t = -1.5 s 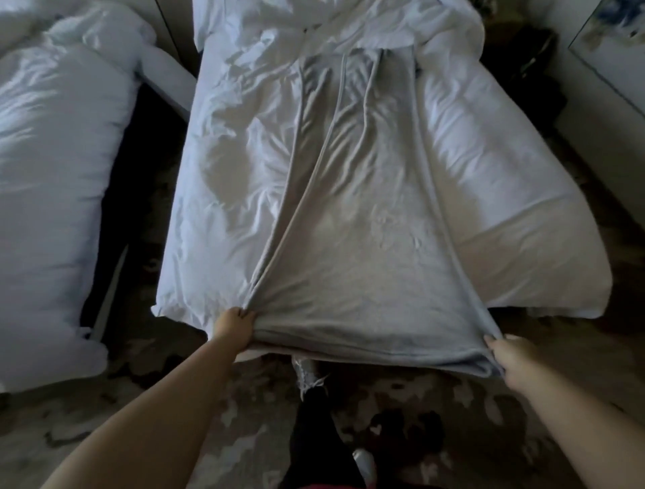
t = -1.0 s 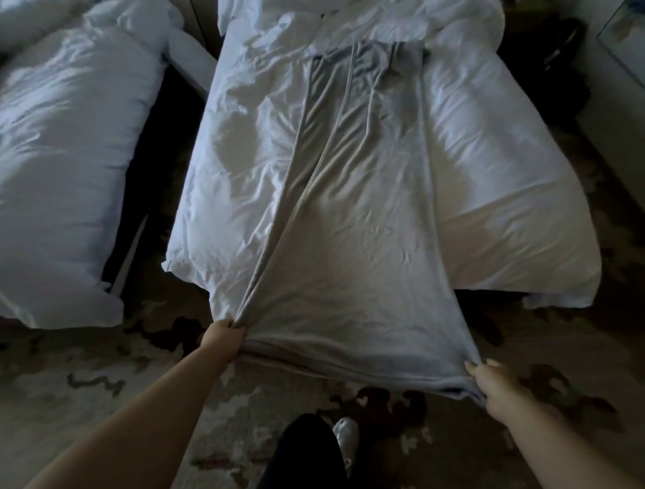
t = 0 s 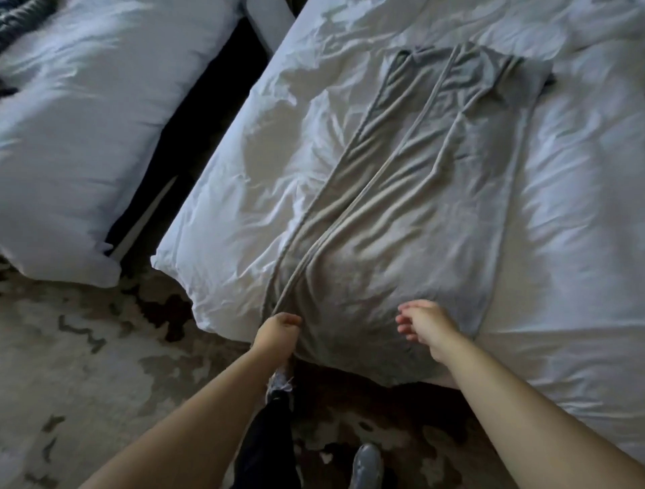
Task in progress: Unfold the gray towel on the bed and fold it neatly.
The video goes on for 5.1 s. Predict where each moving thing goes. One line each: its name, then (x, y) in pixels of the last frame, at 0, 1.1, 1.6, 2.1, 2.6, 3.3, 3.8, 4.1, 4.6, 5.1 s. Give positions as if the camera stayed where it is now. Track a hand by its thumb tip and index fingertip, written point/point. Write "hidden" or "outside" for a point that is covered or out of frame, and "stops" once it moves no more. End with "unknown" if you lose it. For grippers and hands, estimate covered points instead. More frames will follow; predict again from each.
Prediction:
gray towel: (408, 217) (393, 165) (393, 173) (419, 188) (426, 175) (444, 145) (461, 106) (489, 71) (502, 29) (447, 113)
left hand: (295, 330)/(303, 325) (293, 245)/(291, 250) (288, 249)/(288, 257) (339, 190)/(337, 193) (349, 176)/(347, 186) (365, 98)/(370, 123) outside outside outside (377, 44)/(380, 47)
right hand: (405, 311)/(398, 311) (337, 214)/(351, 224) (314, 198)/(315, 208) (477, 239)/(478, 243) (474, 210)/(464, 219) (551, 136)/(530, 138) outside outside outside (568, 98)/(565, 87)

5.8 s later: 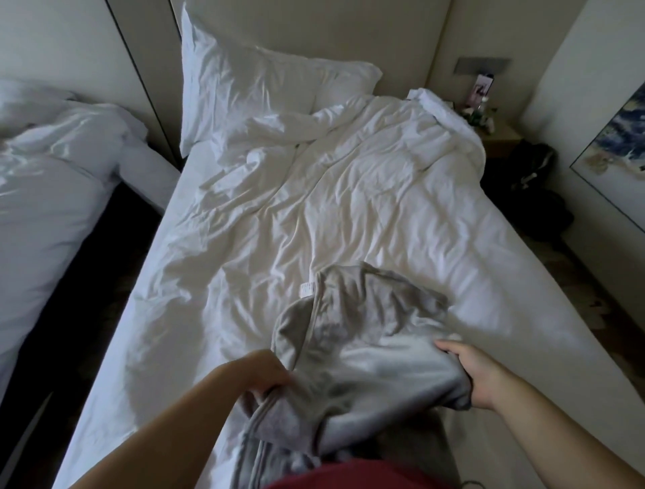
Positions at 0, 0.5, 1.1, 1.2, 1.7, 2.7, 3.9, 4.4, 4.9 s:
gray towel: (363, 373) (363, 308) (397, 205) (400, 201) (417, 209) (358, 296) (407, 112) (346, 362) (350, 384)
left hand: (290, 375)/(276, 383) (225, 193)/(239, 211) (209, 82)/(213, 83) (220, 70)/(238, 94) (234, 50)/(241, 72) (230, 268)/(231, 268) outside (254, 334)/(262, 336) (275, 342)/(267, 343)
right hand: (428, 342)/(427, 356) (513, 213)/(504, 222) (626, 26)/(613, 24) (629, 29)/(625, 20) (603, 46)/(583, 63) (485, 293)/(488, 297) outside (452, 382)/(439, 379) (432, 355)/(433, 363)

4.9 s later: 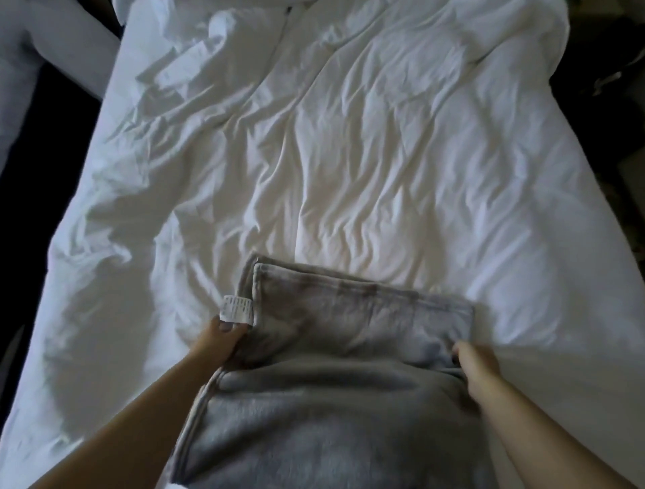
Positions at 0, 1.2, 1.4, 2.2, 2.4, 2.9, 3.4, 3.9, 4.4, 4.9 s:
gray towel: (343, 383) (338, 342) (356, 276) hidden hidden (336, 398) (340, 292) (345, 195) (346, 216) (343, 266)
left hand: (246, 327)/(237, 323) (245, 200)/(246, 197) (192, 79)/(189, 59) unknown
right hand: (452, 349)/(451, 356) (470, 291)/(466, 295) (538, 183)/(539, 198) unknown

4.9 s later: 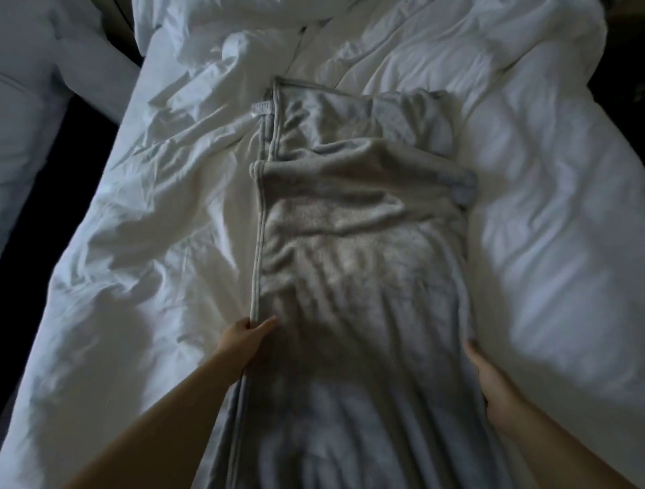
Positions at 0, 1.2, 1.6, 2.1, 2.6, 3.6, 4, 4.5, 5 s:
gray towel: (363, 297) (367, 328) (382, 334) (370, 353) (378, 452) outside outside hidden hidden
left hand: (278, 318)/(272, 333) (266, 402)/(258, 422) (212, 218)/(219, 233) (267, 449)/(238, 464) outside outside outside unknown
right hand: (463, 336)/(454, 345) (468, 423)/(467, 439) (518, 238)/(511, 249) (487, 454)/(480, 463) outside outside outside unknown

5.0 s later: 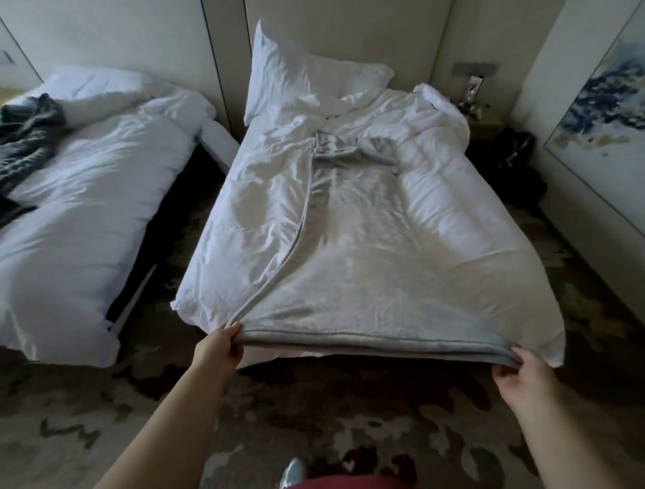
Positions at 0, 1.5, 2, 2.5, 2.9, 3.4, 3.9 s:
gray towel: (358, 262) (355, 235) (356, 255) (355, 261) (355, 242) (351, 242) (342, 265)
left hand: (241, 321)/(236, 318) (293, 244)/(285, 242) (297, 264)/(288, 269) (298, 294)/(291, 300) (288, 282)/(283, 290) (263, 268)/(262, 281) (242, 299)/(247, 308)
right hand: (507, 346)/(510, 339) (428, 255)/(425, 256) (416, 305)/(416, 300) (414, 313)/(412, 312) (436, 306)/(430, 306) (464, 305)/(455, 297) (456, 353)/(452, 347)

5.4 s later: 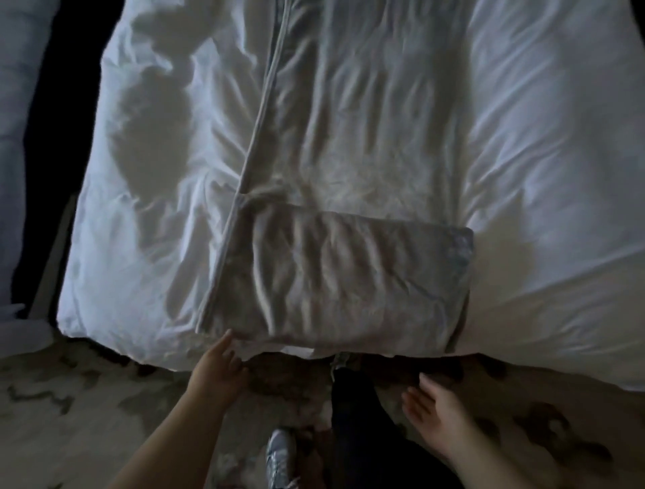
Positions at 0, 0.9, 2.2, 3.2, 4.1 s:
gray towel: (353, 187) (337, 275) (355, 238) (353, 197) outside
left hand: (235, 333)/(240, 330) (157, 392)/(195, 381) (115, 305)/(170, 286) (249, 284)/(258, 292) unknown
right hand: (414, 377)/(407, 381) (498, 469)/(489, 430) (570, 350)/(552, 341) (461, 317)/(432, 313) unknown

